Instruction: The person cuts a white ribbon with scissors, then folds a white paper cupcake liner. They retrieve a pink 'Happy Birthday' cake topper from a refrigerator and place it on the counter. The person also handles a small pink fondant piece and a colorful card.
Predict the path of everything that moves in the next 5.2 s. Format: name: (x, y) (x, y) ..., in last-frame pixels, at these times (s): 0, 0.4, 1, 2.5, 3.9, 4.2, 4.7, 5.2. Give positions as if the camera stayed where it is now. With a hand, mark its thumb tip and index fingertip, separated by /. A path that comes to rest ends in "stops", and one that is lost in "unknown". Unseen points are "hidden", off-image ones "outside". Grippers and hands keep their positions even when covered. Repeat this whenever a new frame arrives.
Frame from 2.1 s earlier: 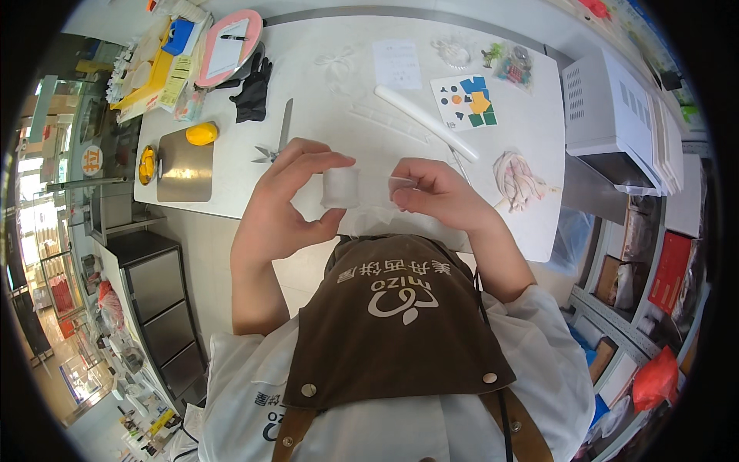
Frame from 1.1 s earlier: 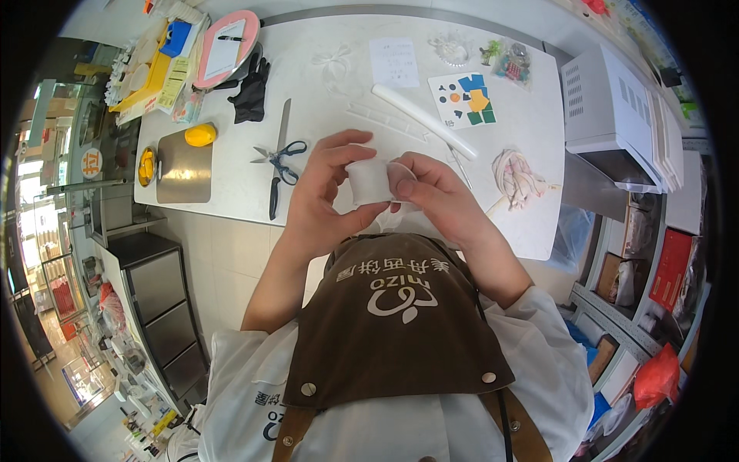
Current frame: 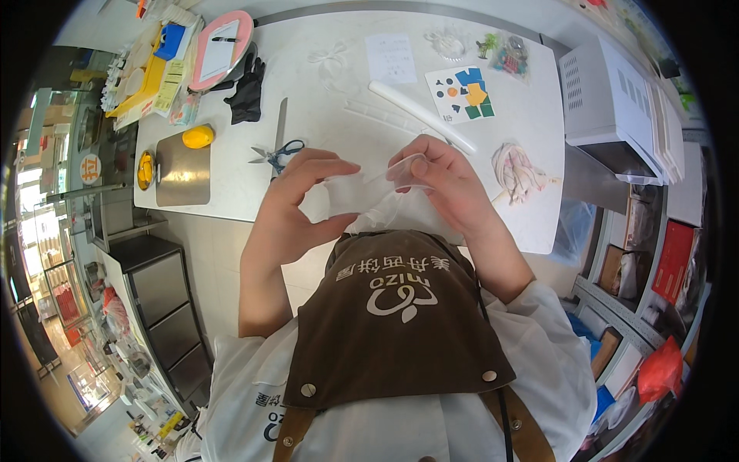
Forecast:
roll of sheer white ribbon: (345, 193) (295, 165) (354, 175) (373, 177) (379, 160) (379, 174) (379, 159) (389, 161)
left hand: (348, 216)/(354, 169) (297, 197)/(284, 131) (344, 196)/(359, 139) (373, 202)/(375, 154) (386, 187)/(374, 144) (377, 199)/(367, 157) (383, 186)/(366, 145) (365, 189)/(359, 157)
right hand: (414, 163)/(399, 165) (417, 158)/(407, 162) (420, 171)/(416, 171) (384, 182)/(376, 157) (388, 185)/(385, 139) (395, 193)/(384, 141) (390, 180)/(386, 137) (401, 182)/(393, 137)

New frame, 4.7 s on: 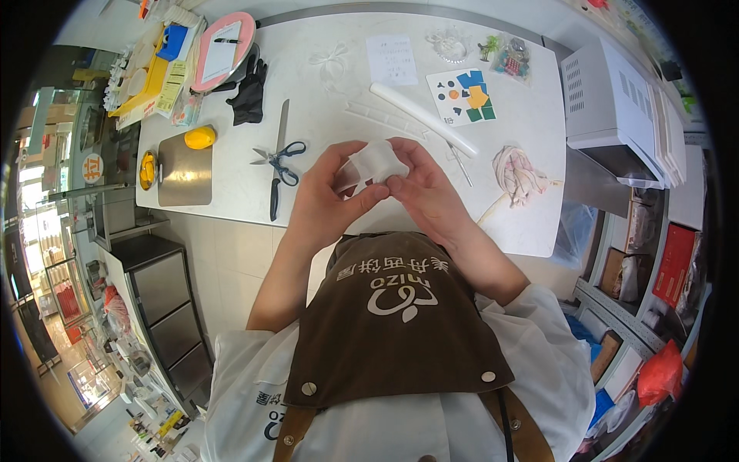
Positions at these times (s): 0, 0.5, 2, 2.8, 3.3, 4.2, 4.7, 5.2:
roll of sheer white ribbon: (378, 163) (388, 165) (458, 123) (457, 124) (389, 157) (390, 166) stops
left hand: (382, 190)/(365, 149) (364, 193)/(358, 161) (323, 178)/(321, 196) (328, 205)/(325, 191) (386, 191)/(371, 140) (335, 189)/(334, 189) (300, 151)/(306, 164) (286, 140)/(294, 161)
right hand: (388, 184)/(385, 141) (399, 186)/(391, 141) (465, 135)/(460, 98) (459, 145)/(465, 102) (392, 184)/(399, 133) (401, 187)/(390, 145) (396, 191)/(384, 150) unknown

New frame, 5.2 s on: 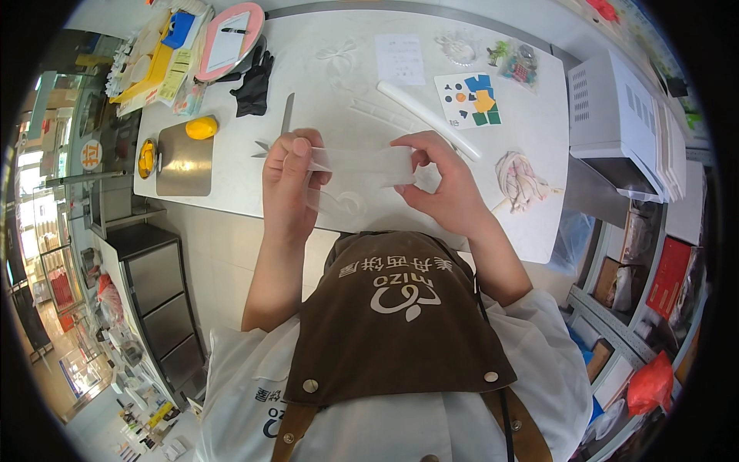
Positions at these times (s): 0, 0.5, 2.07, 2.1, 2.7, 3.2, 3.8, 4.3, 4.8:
roll of sheer white ribbon: (397, 166) (409, 154) (426, 150) (426, 150) (408, 150) (394, 159) (394, 164) (384, 165) (392, 160)
left hand: (295, 135)/(302, 157) (306, 153)/(312, 176) (336, 166)/(345, 195) (336, 169)/(346, 198) (308, 155)/(359, 156) (274, 165)/(351, 178) (295, 181)/(294, 197) (265, 143)/(309, 126) (268, 179)/(292, 162)

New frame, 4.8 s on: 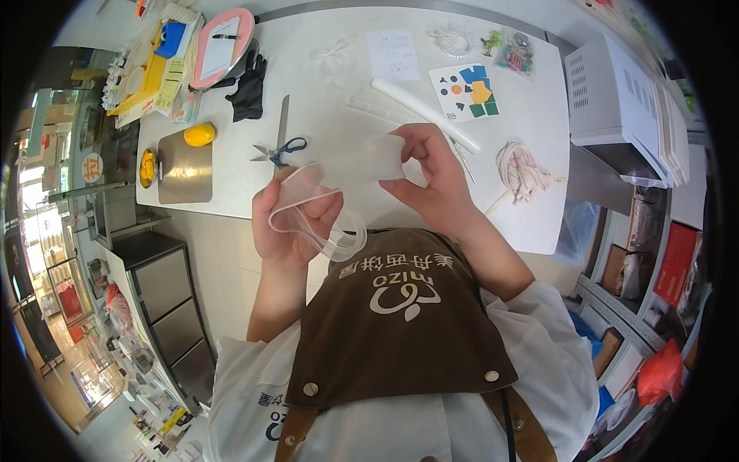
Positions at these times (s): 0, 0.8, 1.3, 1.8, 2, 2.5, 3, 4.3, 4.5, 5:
roll of sheer white ribbon: (385, 157) (390, 169) (381, 178) (386, 179) (383, 168) (373, 180) (370, 177) (383, 180) (387, 170) (373, 184)
left hand: (262, 183)/(284, 165) (299, 193)/(298, 196) (361, 196)/(363, 193) (362, 191)/(360, 193) (365, 176)/(377, 155) (367, 179)/(385, 169) (347, 182)/(377, 188) (355, 167)/(350, 173) (365, 177)/(368, 178) (367, 178)/(358, 184)
right hand: (383, 186)/(392, 137) (388, 196)/(390, 148) (395, 202)/(379, 156) (390, 203)/(383, 154) (381, 194)/(380, 143) (383, 200)/(364, 146) (371, 209)/(363, 148) (380, 199)/(366, 148) (375, 200)/(370, 150) (382, 202)/(365, 156)

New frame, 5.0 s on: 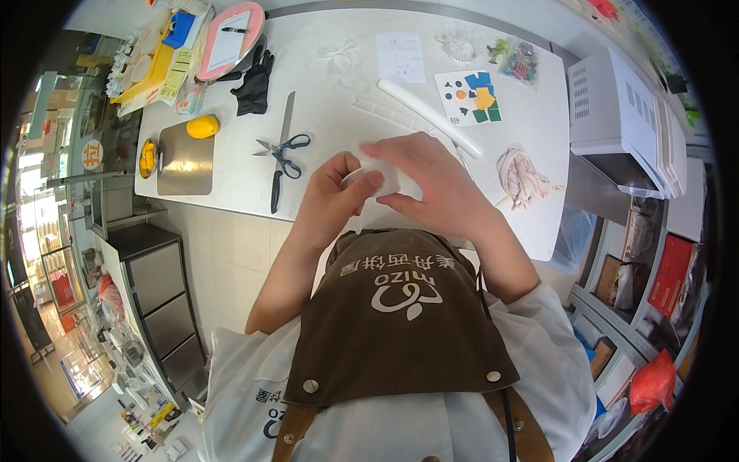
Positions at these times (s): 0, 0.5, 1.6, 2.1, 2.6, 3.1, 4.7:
roll of sheer white ribbon: (380, 180) (381, 181) (383, 169) (376, 174) (375, 167) (380, 174) (392, 157)
left hand: (374, 174)/(364, 180) (366, 179)/(371, 190) (354, 172)/(364, 185) (364, 175)/(364, 180) (359, 168)/(356, 178) (364, 171)/(358, 181) (346, 171)/(358, 190)
right hand: (388, 198)/(374, 152) (398, 195)/(383, 152) (382, 194)/(378, 142) (389, 191)/(369, 152) (377, 185)/(373, 140) (382, 194)/(367, 153) (401, 165)/(392, 128)

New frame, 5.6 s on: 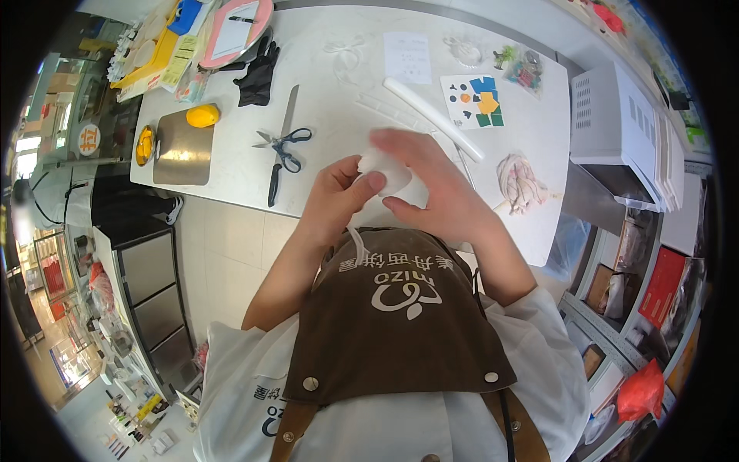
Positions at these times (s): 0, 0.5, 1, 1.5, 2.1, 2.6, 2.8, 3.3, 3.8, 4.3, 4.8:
roll of sheer white ribbon: (386, 172) (393, 169) (397, 164) (383, 171) (392, 166) (390, 166) (385, 166) (396, 166) (392, 178) (385, 182) (379, 196)
left hand: (377, 172)/(385, 172) (359, 174)/(367, 188) (359, 183)/(370, 199) (371, 175)/(389, 177) (358, 171)/(366, 180) (373, 175)/(387, 188) (376, 178)/(391, 183) (372, 179)/(380, 179) (359, 177)/(359, 178) (370, 182)/(383, 166) (367, 205)/(383, 161)
right hand: (392, 192)/(377, 144) (392, 186)/(390, 145) (411, 171)/(393, 139) (399, 176)/(379, 143) (390, 190)/(387, 150) (401, 172)/(383, 144) (401, 168)/(372, 147) (390, 191)/(376, 163) (388, 200)/(377, 169) (387, 196)/(374, 211) (384, 207)/(379, 232)

